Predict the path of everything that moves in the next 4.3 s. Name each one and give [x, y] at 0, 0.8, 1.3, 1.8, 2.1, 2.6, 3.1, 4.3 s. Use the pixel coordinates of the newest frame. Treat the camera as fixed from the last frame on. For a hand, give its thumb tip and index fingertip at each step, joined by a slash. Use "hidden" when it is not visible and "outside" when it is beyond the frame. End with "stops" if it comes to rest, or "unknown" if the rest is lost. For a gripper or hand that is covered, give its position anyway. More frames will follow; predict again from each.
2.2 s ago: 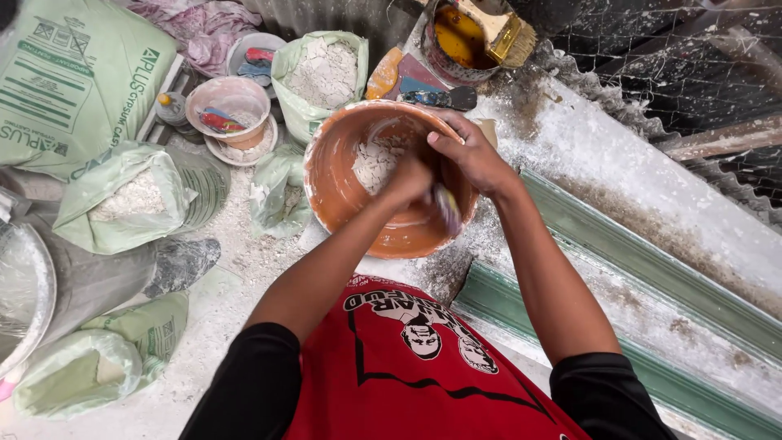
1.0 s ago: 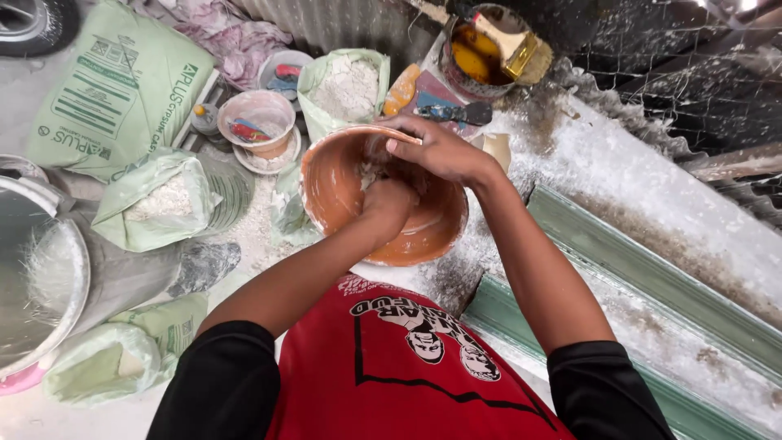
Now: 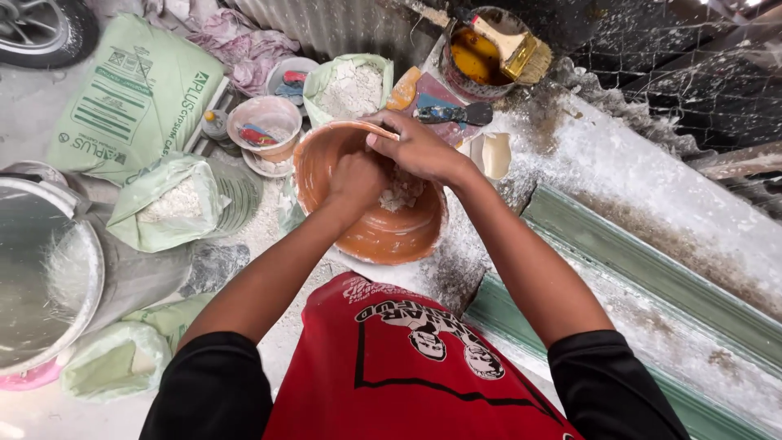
orange plastic pot: [370, 193] [367, 182] [367, 171] [365, 173] [371, 164] [377, 151] [370, 155] [373, 162]
putty knife with purple and yellow handle: hidden hidden hidden hidden [382, 173] hidden hidden [375, 199]
left hand: [374, 180]/[372, 183] [353, 173]/[351, 174] [342, 166]/[341, 166] [361, 179]/[357, 179] [380, 202]/[384, 198] [373, 195]/[370, 200] [370, 197]/[365, 203] [354, 209]/[346, 216]
right hand: [368, 140]/[360, 124] [366, 129]/[364, 117] [366, 119]/[366, 104] [371, 120]/[372, 105] [386, 112]/[384, 100] [400, 105]/[400, 88] [397, 107]/[396, 93] [391, 109]/[394, 95]

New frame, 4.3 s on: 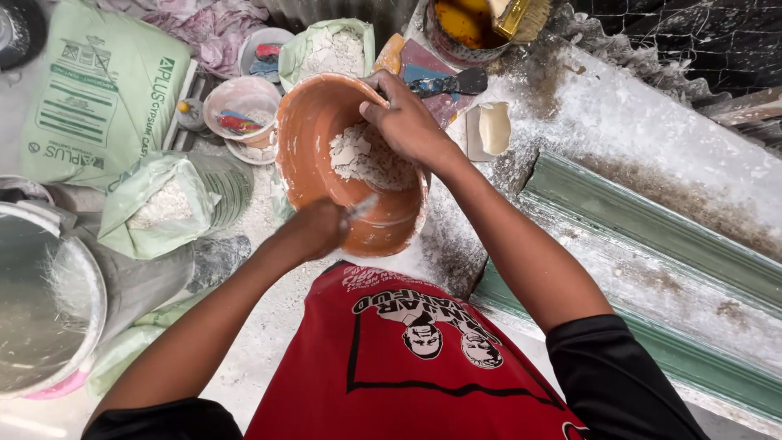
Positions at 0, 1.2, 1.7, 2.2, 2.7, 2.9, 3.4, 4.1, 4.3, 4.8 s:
orange plastic pot: [352, 165] [355, 171] [434, 186] [426, 185] [509, 216] [506, 208] [306, 242] [229, 312] [218, 263] [253, 214]
putty knife with purple and yellow handle: [357, 210] [405, 222] [410, 217] [461, 219] [383, 162] [407, 150] [406, 162] stops
left hand: [340, 212]/[333, 220] [384, 237]/[377, 237] [397, 238]/[390, 247] [439, 233]/[436, 236] [379, 185]/[368, 163] [384, 181]/[376, 162] [236, 263]/[257, 250] [146, 314]/[179, 306] [136, 257]/[166, 258] [174, 183]/[194, 187]
right hand: [364, 105]/[366, 87] [373, 122]/[370, 97] [494, 176]/[499, 150] [499, 188]/[509, 162] [584, 238]/[598, 206] [577, 228]/[585, 192] [402, 205]/[373, 198] [319, 301]/[302, 291] [314, 280]/[298, 265] [318, 249]/[291, 241]

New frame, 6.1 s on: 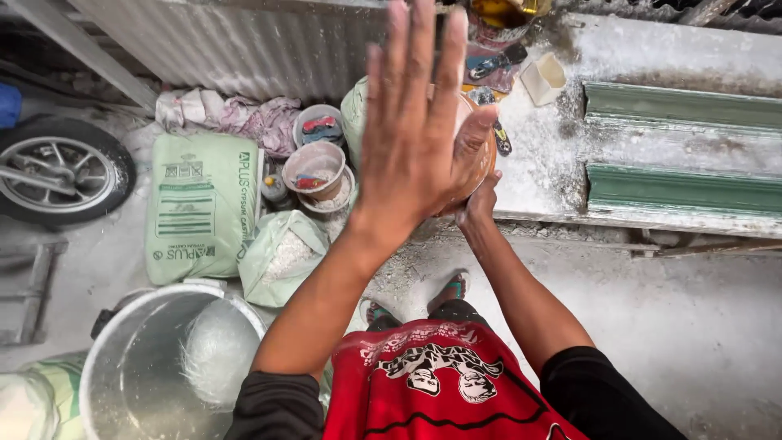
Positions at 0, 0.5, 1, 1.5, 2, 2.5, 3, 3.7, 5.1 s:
orange plastic pot: [470, 159] [441, 143] [430, 124] [509, 110] [579, 72] [574, 55] [538, 63] [543, 62] [549, 64]
putty knife with purple and yellow handle: [497, 127] [497, 127] [497, 127] [487, 99] [477, 71] [437, 75] [494, 80] [496, 94] [500, 79]
left hand: [492, 123]/[450, 35] [456, 107]/[405, 31] [437, 97]/[398, 97] [439, 142]/[432, 136] [492, 110]/[480, 111] [457, 96]/[441, 93] [497, 95]/[484, 100] [498, 107]/[487, 111] [504, 99]/[490, 106]
right hand: [500, 168]/[473, 155] [499, 158]/[468, 154] [487, 123]/[458, 134] [590, 59]/[569, 34] [635, 67]/[621, 39] [612, 46]/[589, 9] [546, 32]/[523, 10] [549, 39]/[526, 13] [557, 37]/[533, 14]

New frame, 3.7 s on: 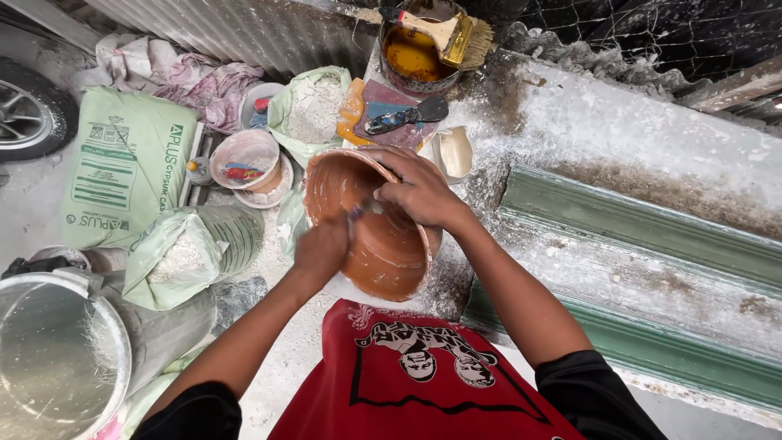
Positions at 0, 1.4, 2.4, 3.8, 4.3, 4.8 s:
putty knife with purple and yellow handle: [358, 211] [352, 206] [388, 229] [338, 191] [331, 210] [309, 203]
left hand: [351, 233]/[345, 229] [347, 235]/[335, 234] [382, 245]/[382, 239] [303, 226]/[312, 200] [304, 231]/[310, 209] [292, 239]/[295, 224]
right hand: [381, 197]/[366, 151] [394, 195]/[374, 154] [414, 190]/[389, 157] [405, 188]/[382, 152] [402, 185]/[381, 150] [401, 187]/[375, 153]

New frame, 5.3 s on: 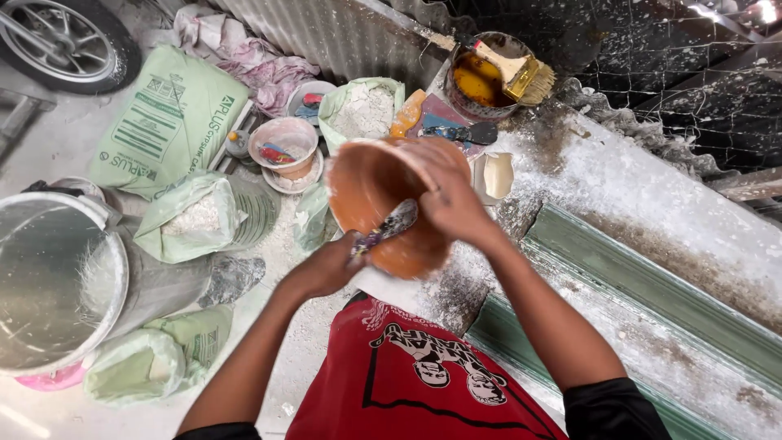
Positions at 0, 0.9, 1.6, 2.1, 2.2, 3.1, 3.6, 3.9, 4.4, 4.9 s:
orange plastic pot: [397, 205] [306, 132] [596, 235] [484, 265] [469, 265] [433, 269] [432, 263] [433, 262] [425, 246] [408, 242]
putty knife with purple and yellow handle: [384, 230] hidden [443, 137] [453, 166] stops
wide paintbrush with wooden handle: [517, 76] [517, 76] [517, 76] [517, 76] [517, 76] [493, 62] [512, 46] [490, 53] [440, 15] [337, 254]
left hand: [366, 258]/[359, 248] [332, 218]/[331, 201] [415, 166]/[418, 136] [471, 105]/[466, 88] [487, 82]/[477, 77] [487, 81]/[481, 67] [506, 58]/[501, 45] [491, 62]/[486, 53] [408, 22]/[418, 18] [337, 239]/[344, 224]
right hand: [430, 199]/[398, 153] [348, 214]/[326, 213] [649, 287]/[682, 242] [548, 290]/[555, 249] [533, 283]/[536, 243] [499, 273]/[502, 240] [499, 269]/[502, 235] [499, 267]/[502, 237] [490, 265]/[479, 268] [462, 258]/[457, 240]

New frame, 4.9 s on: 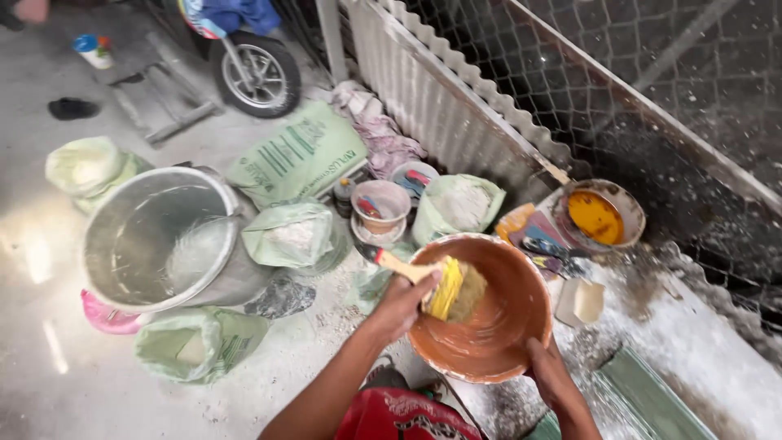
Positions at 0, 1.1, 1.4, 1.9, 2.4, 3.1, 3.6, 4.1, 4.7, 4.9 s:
orange plastic pot: [479, 308] [472, 322] [468, 324] [471, 310] [474, 307] [468, 308] [479, 320] [467, 304] [460, 296] [465, 295]
wide paintbrush with wooden handle: [437, 285] [481, 314] [479, 313] [472, 288] [459, 295] [449, 338] [475, 336] [466, 302] [473, 349] [453, 337]
left hand: [438, 273]/[443, 265] [487, 317]/[483, 311] [461, 303]/[463, 299] [460, 289]/[460, 282] [459, 300]/[453, 292] [439, 328]/[443, 305] [462, 330]/[466, 315] [456, 304]/[452, 295] [455, 334]/[458, 318] [462, 329]/[460, 308]
right hand: [530, 343]/[526, 325] [521, 361]/[530, 316] [518, 364]/[528, 316] [518, 361]/[532, 313] [517, 357]/[533, 311] [510, 359]/[528, 320] [533, 359]/[536, 305] [516, 362]/[531, 309] [504, 357]/[528, 313] [510, 355]/[530, 312]

